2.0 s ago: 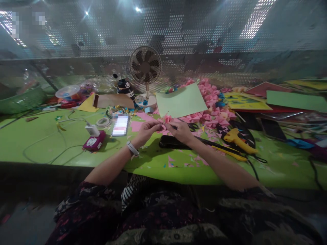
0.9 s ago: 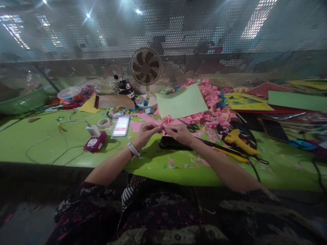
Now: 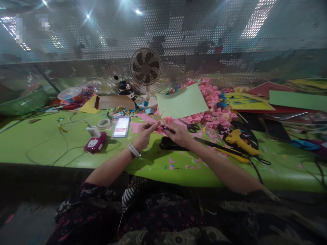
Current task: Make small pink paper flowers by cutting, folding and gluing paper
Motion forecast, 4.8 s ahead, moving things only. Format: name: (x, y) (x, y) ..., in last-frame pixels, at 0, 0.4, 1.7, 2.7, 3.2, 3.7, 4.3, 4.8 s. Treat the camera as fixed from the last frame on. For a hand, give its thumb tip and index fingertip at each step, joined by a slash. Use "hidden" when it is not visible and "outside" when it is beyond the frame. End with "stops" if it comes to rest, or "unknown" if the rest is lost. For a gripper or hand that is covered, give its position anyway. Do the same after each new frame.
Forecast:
pink paper petal layer: (160, 128) (161, 123) (163, 125) (162, 125) (163, 125) (163, 127) (166, 131) (166, 131)
dark blue pencil: (169, 129) (169, 128) (171, 129) (170, 128) (170, 129) (170, 130) (174, 126) (175, 126)
left hand: (159, 124)/(157, 127) (161, 125)/(160, 124) (161, 126)/(160, 125) (161, 126)/(161, 125) (161, 127)/(160, 126) (162, 127)/(159, 129) (151, 117)/(149, 118) (162, 130)/(162, 129)
right hand: (163, 131)/(158, 126) (164, 128)/(158, 126) (163, 130)/(160, 129) (164, 128)/(160, 129) (164, 129)/(160, 129) (163, 130)/(159, 131) (167, 126)/(166, 127) (170, 126)/(169, 127)

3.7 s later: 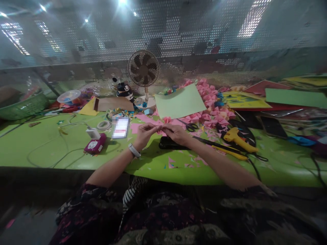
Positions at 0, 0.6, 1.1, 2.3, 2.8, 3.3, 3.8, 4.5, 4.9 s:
pink paper flower: hidden (167, 126) (167, 126) (160, 130) (160, 130) (163, 130) (162, 127) stops
pink paper petal layer: (160, 127) (166, 132) stops
dark blue pencil: (169, 129) (172, 126) (173, 125) hidden hidden hidden hidden hidden (182, 135)
left hand: (161, 127)/(158, 129) (149, 117)/(148, 118) (161, 130)/(161, 129) (154, 127)/(154, 127) (152, 130)/(155, 127) (154, 130)/(156, 128) (157, 127)/(159, 121) (162, 129)/(161, 128) (160, 128)/(156, 128)
right hand: (162, 130)/(158, 131) (166, 126)/(165, 127) (168, 126)/(168, 127) (169, 131)/(168, 132) (171, 130)/(171, 130) (170, 128)/(169, 128) (167, 126)/(165, 126) (166, 128)/(165, 129) (182, 114)/(181, 116)

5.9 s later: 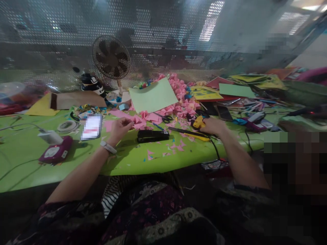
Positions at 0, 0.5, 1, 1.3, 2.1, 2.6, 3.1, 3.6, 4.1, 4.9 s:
yellow hot glue gun: (200, 123) (213, 109) (148, 116) (148, 119) (147, 120) (147, 121) (148, 121) (148, 120) (148, 121) (170, 107)
right hand: (200, 129)/(203, 125) (201, 116)/(204, 115) (147, 125)/(144, 120) (147, 127)/(148, 125) (147, 127)/(151, 128) (147, 127)/(154, 129) (147, 127)/(154, 129) (147, 127)/(154, 129) (147, 127)/(153, 129) (165, 116)/(169, 113)

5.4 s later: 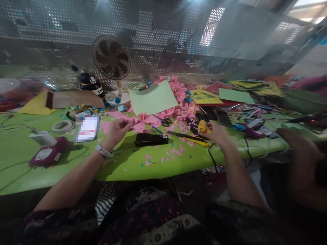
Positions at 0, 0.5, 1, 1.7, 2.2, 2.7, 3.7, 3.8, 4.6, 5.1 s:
pink paper petal layer: (139, 127) (139, 127) (139, 126) (136, 119) (133, 119) hidden hidden hidden hidden hidden
right hand: (198, 133)/(204, 126) (167, 125)/(167, 126) (148, 131)/(147, 132) (137, 124)/(138, 124) (136, 124)/(137, 124) (137, 124)/(137, 123) (140, 124)/(140, 126) (140, 124)/(140, 125) (139, 120)/(141, 120) (137, 122)/(140, 122)

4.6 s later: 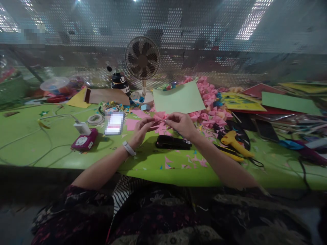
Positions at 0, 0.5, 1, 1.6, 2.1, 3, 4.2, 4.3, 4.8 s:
left hand: (155, 122)/(155, 121) (159, 126)/(156, 122) (159, 125)/(155, 123) (159, 126)/(154, 124) (157, 122)/(156, 123) (160, 127)/(160, 125) stops
right hand: (163, 121)/(165, 122) (161, 124)/(164, 124) (160, 124)/(162, 126) (161, 127)/(161, 128) (163, 123)/(163, 125) (167, 121)/(164, 120) (167, 122)/(164, 123) (167, 122)/(164, 123) (166, 123)/(165, 119)

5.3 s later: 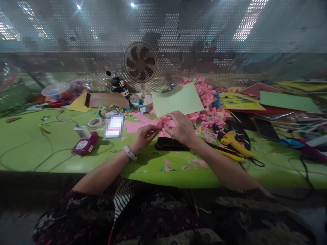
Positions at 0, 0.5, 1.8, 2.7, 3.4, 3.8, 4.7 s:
left hand: (161, 132)/(160, 130) (159, 133)/(162, 131) (155, 128)/(156, 127) (156, 130)/(158, 125) (156, 130)/(158, 125) (157, 132)/(158, 126) (158, 134)/(158, 134)
right hand: (166, 124)/(165, 117) (166, 124)/(164, 117) (161, 126)/(162, 124) (159, 128)/(161, 129) (160, 128)/(161, 129) (159, 128)/(160, 129) (165, 123)/(161, 122)

